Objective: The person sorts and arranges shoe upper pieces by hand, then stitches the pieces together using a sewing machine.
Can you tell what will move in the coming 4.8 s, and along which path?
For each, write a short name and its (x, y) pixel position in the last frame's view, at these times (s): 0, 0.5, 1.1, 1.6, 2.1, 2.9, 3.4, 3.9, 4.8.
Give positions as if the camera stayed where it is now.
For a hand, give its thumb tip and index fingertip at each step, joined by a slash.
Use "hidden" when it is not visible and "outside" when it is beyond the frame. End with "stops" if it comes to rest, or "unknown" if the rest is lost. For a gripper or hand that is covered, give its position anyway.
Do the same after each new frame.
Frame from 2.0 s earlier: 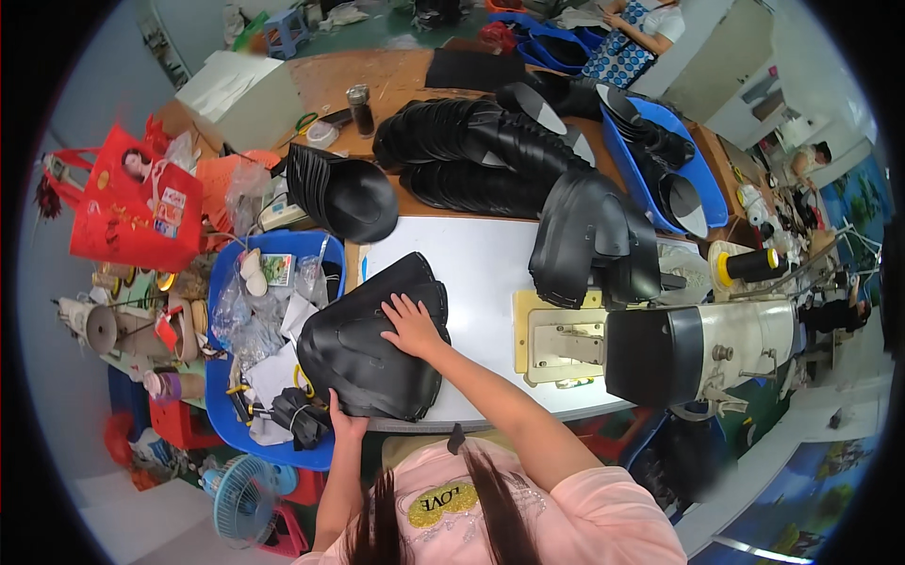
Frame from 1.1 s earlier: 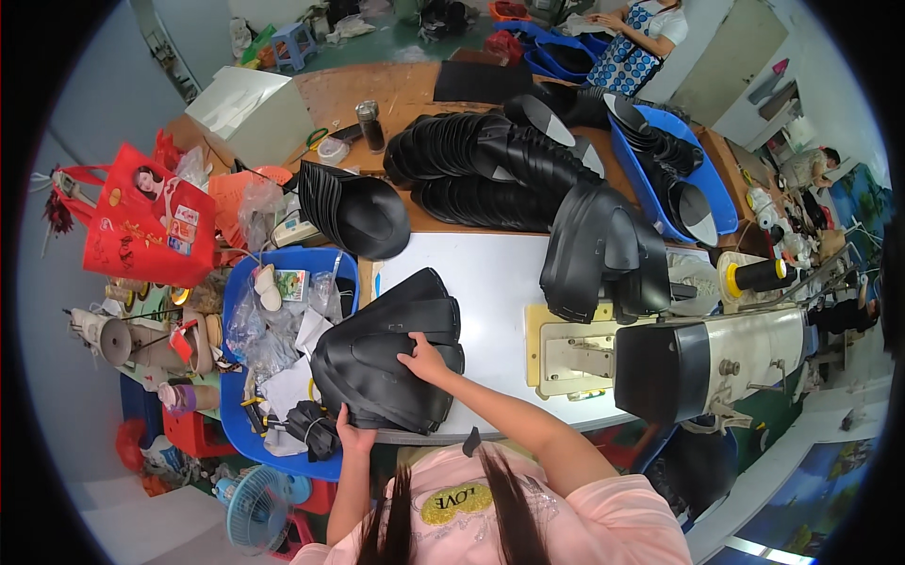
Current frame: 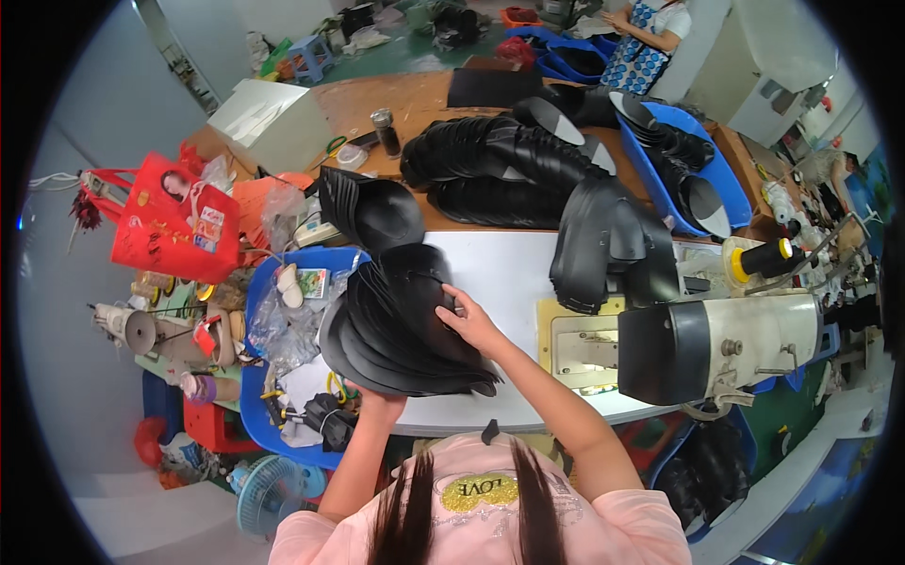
fanned stack of black shoe uppers: (402, 325) (389, 322) (410, 321) (420, 337) (367, 237) (394, 325) stops
thick stack of black shoe uppers: (612, 246) (612, 246) (612, 246) (612, 246) (612, 246) (612, 246) (617, 249) (619, 257) (623, 275)
left hand: (360, 374)/(384, 337) (349, 355)/(367, 333) (356, 341)/(373, 326) (369, 359)/(385, 343) (357, 299)/(377, 282) (450, 422)/(461, 423) (538, 238)/(545, 251) (578, 233)/(582, 243) (596, 219)/(606, 228)
right hand: (438, 311)/(439, 290) (403, 352)/(421, 304) (415, 366)/(422, 327) (421, 310)/(456, 300) (370, 257)/(367, 193) (472, 305)/(481, 278) (587, 262)/(615, 247) (603, 269)/(626, 254) (602, 315)/(632, 300)

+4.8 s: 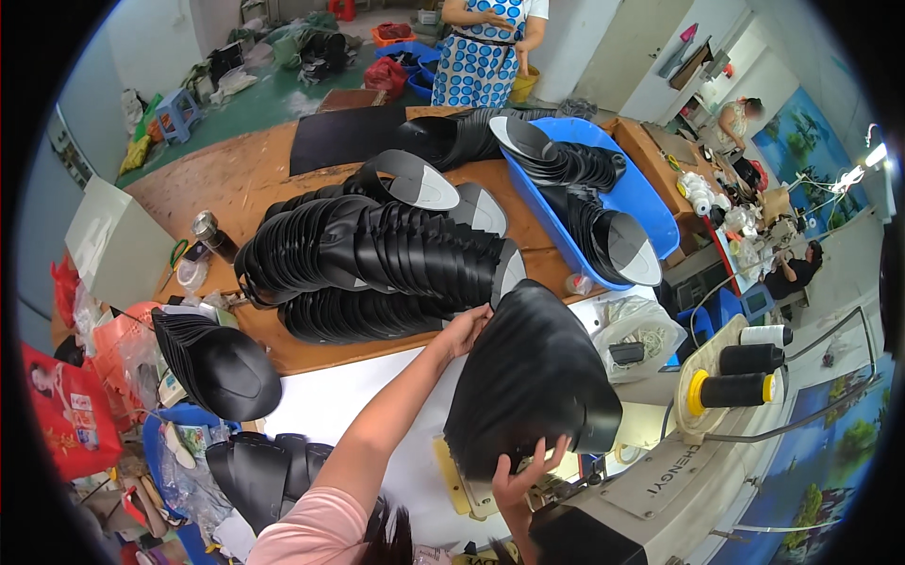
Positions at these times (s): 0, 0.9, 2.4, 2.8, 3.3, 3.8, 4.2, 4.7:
thick stack of black shoe uppers: (530, 384) (511, 378) (203, 541) (204, 518) (202, 535) stops
black leather shoe upper: hidden hidden hidden hidden hidden hidden (295, 510) (412, 507)
small yellow thread snips: (538, 491) (538, 491) (538, 491) (538, 491) (538, 491) (538, 491) (538, 491) (559, 494)
left hand: (485, 305)/(500, 312) (488, 343)/(504, 348) (209, 548)/(207, 530) (190, 529)/(192, 510) outside (292, 522)/(247, 513) (277, 527)/(251, 529) (395, 530)/(381, 517)
right hand: (511, 456)/(547, 438) (466, 464)/(508, 438) outside/(199, 558) (248, 549)/(211, 536) outside/(242, 551) (552, 499)/(544, 485) (555, 485)/(551, 484) (552, 488)/(556, 487)

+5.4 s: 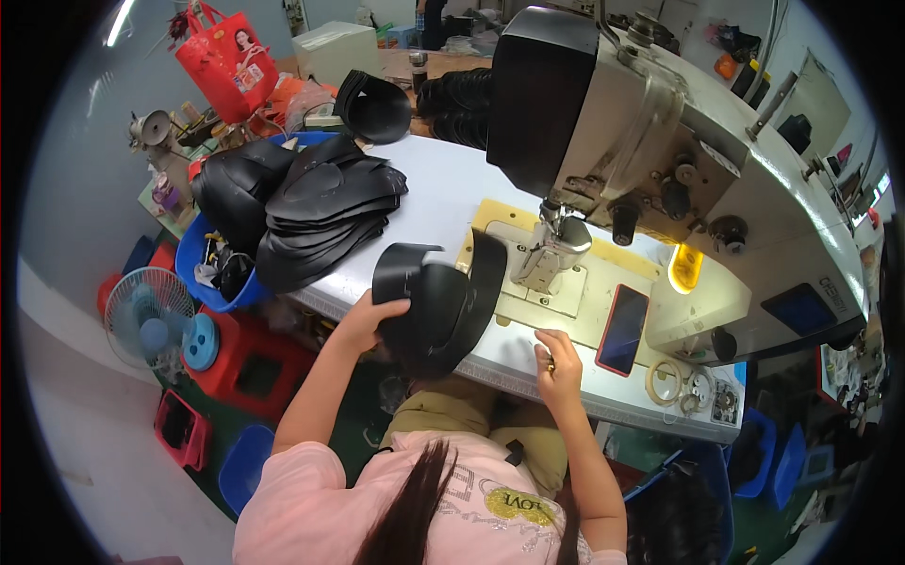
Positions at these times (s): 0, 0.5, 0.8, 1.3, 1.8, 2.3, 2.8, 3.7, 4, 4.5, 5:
black leather shoe upper: (436, 308) (521, 331) (559, 307) (559, 295) (560, 305) (566, 301) (567, 290) (570, 278) (570, 274) (574, 280) (575, 290)
small yellow thread snips: (550, 362) (586, 310) (593, 309) (603, 309) (611, 309) hidden hidden hidden hidden (625, 340) (576, 353)
left hand: (407, 306)/(413, 288) (488, 303)/(493, 286) (533, 253)/(535, 244) (542, 244)/(542, 230) (543, 247)/(543, 236) (544, 252)/(542, 241) (544, 279)/(544, 274) (553, 271)/(546, 280) (554, 264)/(544, 274) (551, 267)/(546, 276) (553, 265)/(553, 276)
right hand: (539, 348)/(541, 338) (561, 311)/(577, 306) (608, 274)/(608, 271) (618, 274)/(637, 264) (591, 305)/(608, 274) (651, 317)/(626, 315) (625, 306)/(630, 297) (643, 293)/(637, 285) (630, 300)/(630, 294) (599, 320)/(602, 326) (557, 327)/(554, 321)

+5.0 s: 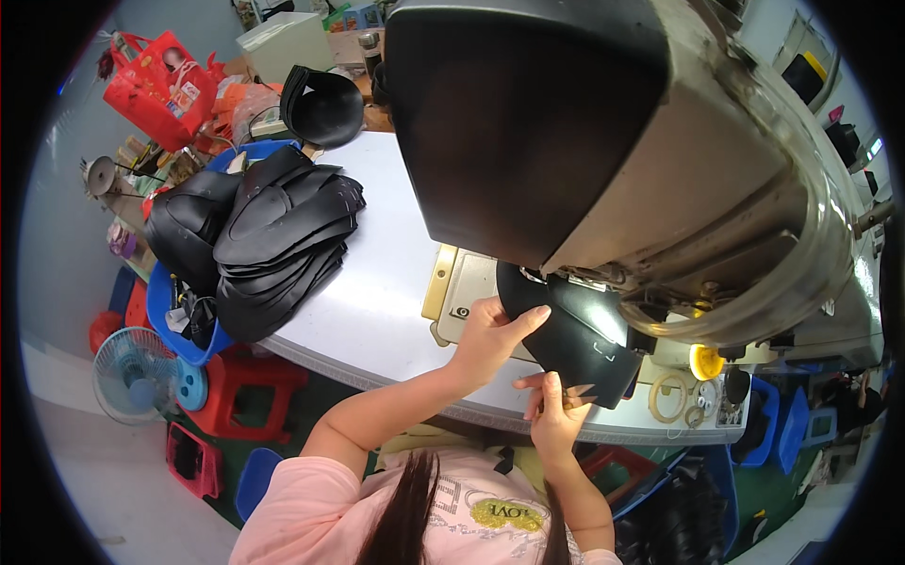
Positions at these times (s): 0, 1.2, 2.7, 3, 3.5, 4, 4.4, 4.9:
black leather shoe upper: (571, 332) (543, 333) (527, 302) (513, 300) (482, 259) (433, 190) (427, 240) (427, 240)
small yellow thread snips: (573, 397) hidden hidden hidden hidden hidden (647, 310) (630, 319)
left hand: (544, 309)/(544, 319) (531, 361)/(530, 325) (517, 256)/(523, 240) (514, 251)/(527, 237) (538, 203)/(553, 189) (449, 179)/(431, 163) (267, 187)/(248, 184) (267, 209)/(238, 203)
right hand: (550, 373)/(547, 362) (644, 306)/(649, 301) (640, 300)/(626, 300) (653, 299)/(638, 293) (646, 249)/(649, 249) (610, 229)/(614, 228) (625, 300)/(627, 291) (607, 313)/(609, 307)

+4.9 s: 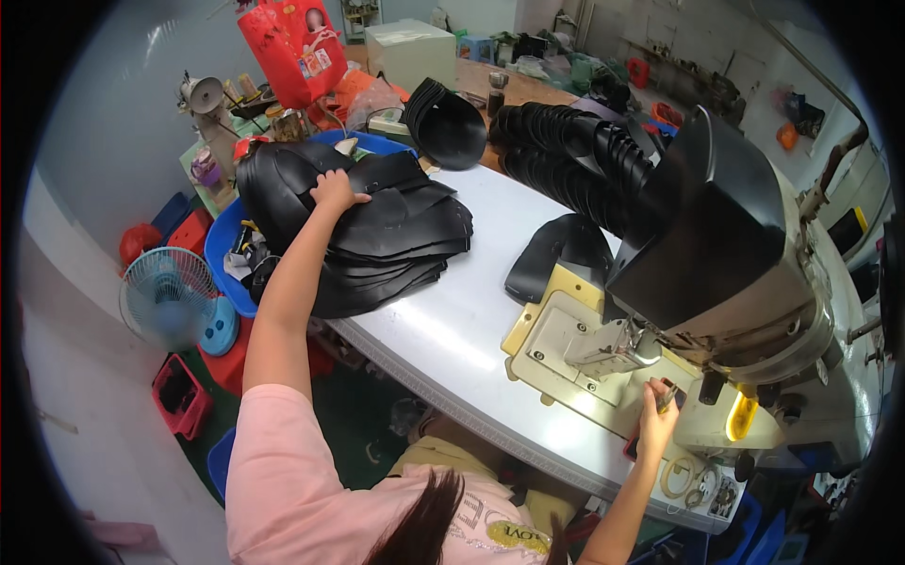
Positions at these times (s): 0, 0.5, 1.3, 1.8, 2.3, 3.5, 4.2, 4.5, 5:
black leather shoe upper: (393, 205) (490, 343) (586, 412) (605, 397) (604, 399) (611, 389) (620, 377) (624, 376) (632, 390)
small yellow thread snips: (666, 398) (611, 427) hidden hidden hidden hidden hidden hidden (639, 455)
left hand: (369, 202)/(341, 184) (459, 330)/(472, 283) (589, 361)/(591, 343) (614, 337)/(613, 314) (617, 349)/(615, 319) (605, 378)/(598, 373) (615, 365)/(610, 365) (607, 364)/(608, 363) (614, 360)/(608, 366)
right hand: (649, 389)/(651, 384) (592, 411)/(600, 397) (638, 392)/(650, 394) (675, 358)/(673, 352) (676, 382)/(681, 375) (689, 408)/(682, 396) (694, 404)/(686, 391) (665, 417)/(674, 409) (633, 431)/(632, 420)

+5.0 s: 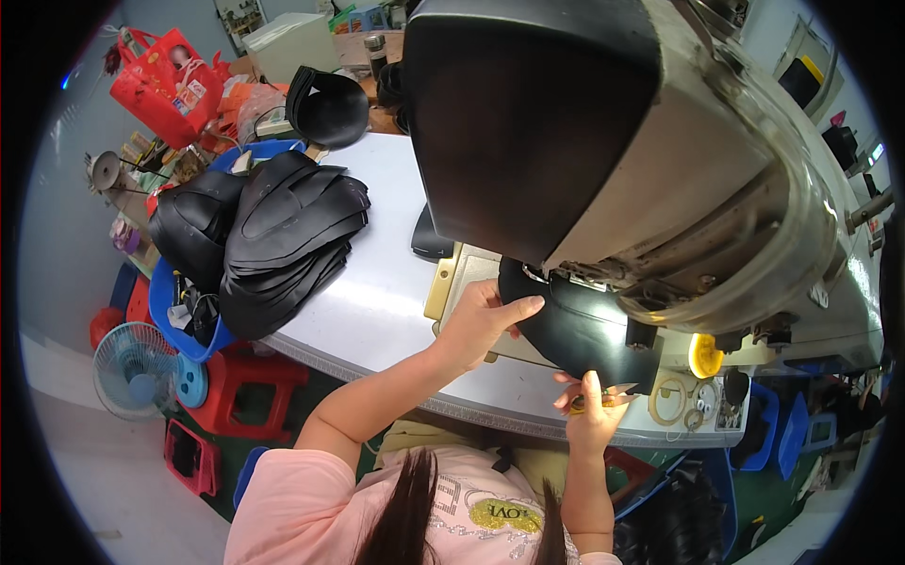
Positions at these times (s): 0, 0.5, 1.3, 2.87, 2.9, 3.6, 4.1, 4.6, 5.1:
black leather shoe upper: (580, 325) (566, 323) (537, 328) (506, 293) (509, 292) (429, 196) stops
black leather shoe upper: hidden hidden hidden hidden hidden hidden (299, 201) (303, 246) (515, 385)
small yellow thread snips: (605, 398) (555, 440) (669, 338) hidden hidden hidden (625, 302) (567, 361) (623, 411)
left hand: (539, 300)/(536, 307) (569, 340)/(570, 321) (521, 342)/(511, 319) (523, 255)/(530, 226) (529, 251)/(536, 224) (411, 191)/(399, 180) (278, 208)/(250, 196) (278, 234)/(278, 191) (469, 361)/(470, 331)
right hand: (590, 373)/(587, 360) (527, 429)/(517, 435) (637, 327)/(643, 313) (656, 306)/(655, 307) (666, 304)/(663, 304) (614, 240)/(614, 245) (611, 299)/(608, 298) (544, 354)/(534, 352) (585, 413)/(590, 375)

